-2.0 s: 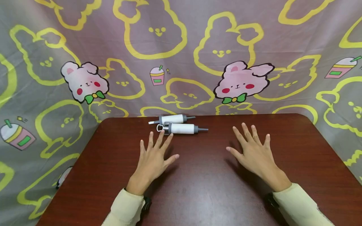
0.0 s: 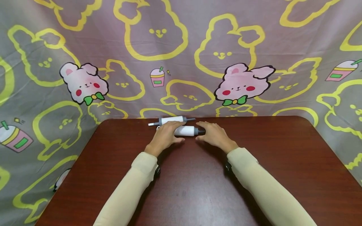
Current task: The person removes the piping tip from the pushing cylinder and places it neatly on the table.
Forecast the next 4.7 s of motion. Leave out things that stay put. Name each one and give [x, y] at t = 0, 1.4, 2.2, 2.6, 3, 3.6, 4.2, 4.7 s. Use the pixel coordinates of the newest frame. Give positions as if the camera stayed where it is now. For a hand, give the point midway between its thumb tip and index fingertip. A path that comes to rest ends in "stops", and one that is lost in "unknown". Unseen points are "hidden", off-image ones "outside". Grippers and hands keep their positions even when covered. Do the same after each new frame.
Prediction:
white piping cylinder with plunger: [182, 131] [185, 131] [185, 131] [187, 132] [189, 131] [190, 131] stops
gray screw ring: [196, 131] [196, 131] [197, 131] [200, 130] [203, 129] [210, 128] [213, 130] [214, 130]
long gray piping tip: [202, 131] [201, 131] [202, 130] [206, 129] [211, 128] [219, 127] [221, 129] [222, 129]
left hand: [185, 132] [187, 132] [188, 132] [191, 132] [192, 131] stops
right hand: [196, 130] [194, 131] [195, 132] [198, 131] [202, 130] [208, 129] [211, 130] [212, 130]

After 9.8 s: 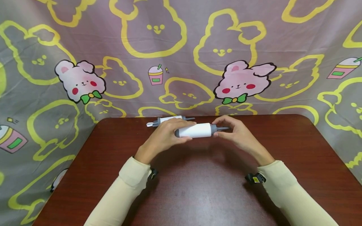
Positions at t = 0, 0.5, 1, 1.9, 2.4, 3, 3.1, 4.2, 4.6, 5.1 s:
white piping cylinder with plunger: [191, 131] [192, 131] [192, 132] [192, 131] [190, 131] [185, 130] [184, 131] [170, 134] stops
left hand: [193, 133] [193, 133] [193, 134] [193, 134] [192, 133] [188, 133] [187, 133] [171, 136] [168, 137] [168, 136]

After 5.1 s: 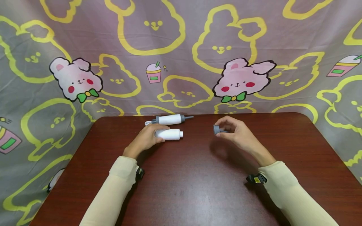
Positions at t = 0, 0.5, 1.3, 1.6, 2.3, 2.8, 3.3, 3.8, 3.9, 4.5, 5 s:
left hand: [166, 135] [166, 135] [165, 134] [165, 133] [175, 131] [192, 133] [205, 131] [209, 131] stops

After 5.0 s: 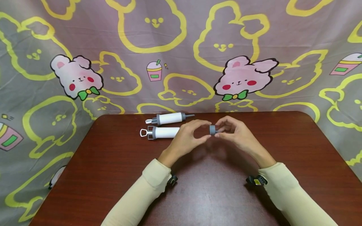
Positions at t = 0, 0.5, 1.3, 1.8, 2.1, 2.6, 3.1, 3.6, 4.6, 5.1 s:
long gray piping tip: [218, 131] [218, 131] [217, 130] [216, 131] [216, 131] [208, 131] stops

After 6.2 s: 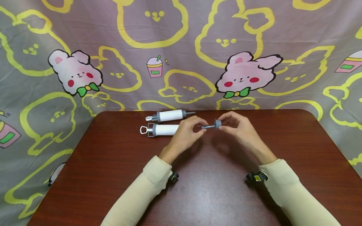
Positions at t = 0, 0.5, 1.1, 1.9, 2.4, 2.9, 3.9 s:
gray screw ring: [218, 124] [220, 124] [221, 124] [226, 127] [227, 129] stops
long gray piping tip: [208, 127] [209, 127] [211, 129] [214, 130] [216, 130] stops
left hand: [207, 128] [208, 128] [209, 130] [212, 130] stops
right hand: [219, 124] [221, 124] [222, 124] [226, 127] [227, 128] stops

